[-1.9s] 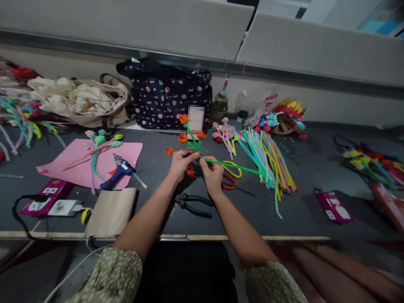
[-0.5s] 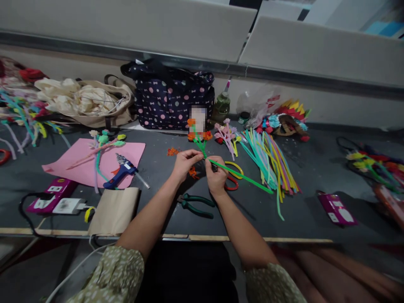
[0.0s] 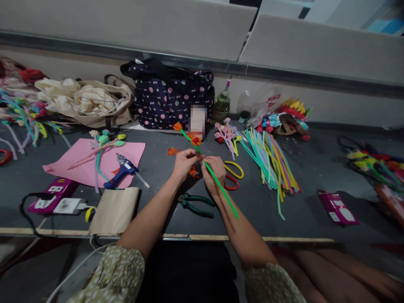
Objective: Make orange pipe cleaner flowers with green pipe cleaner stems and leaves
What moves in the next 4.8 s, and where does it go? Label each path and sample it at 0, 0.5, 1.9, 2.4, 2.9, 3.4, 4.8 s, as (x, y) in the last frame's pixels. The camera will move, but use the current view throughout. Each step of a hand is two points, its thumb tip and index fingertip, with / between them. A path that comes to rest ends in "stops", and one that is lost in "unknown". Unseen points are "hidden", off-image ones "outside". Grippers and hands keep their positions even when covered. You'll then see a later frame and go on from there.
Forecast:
orange pipe cleaner flower bunch with green stems: (197, 149) (196, 149) (197, 148) (198, 149) (210, 156) (212, 159) (198, 147)
left hand: (203, 157)/(199, 159) (203, 157)/(199, 157) (201, 154)/(199, 155) (199, 154)/(196, 153) (209, 165)/(207, 165) (212, 170)/(208, 169) (202, 155)/(199, 155)
right hand: (204, 164)/(202, 163) (205, 162)/(204, 163) (204, 162)/(203, 162) (211, 158)/(208, 154) (211, 157)/(211, 157) (214, 156)/(214, 156) (205, 163)/(203, 162)

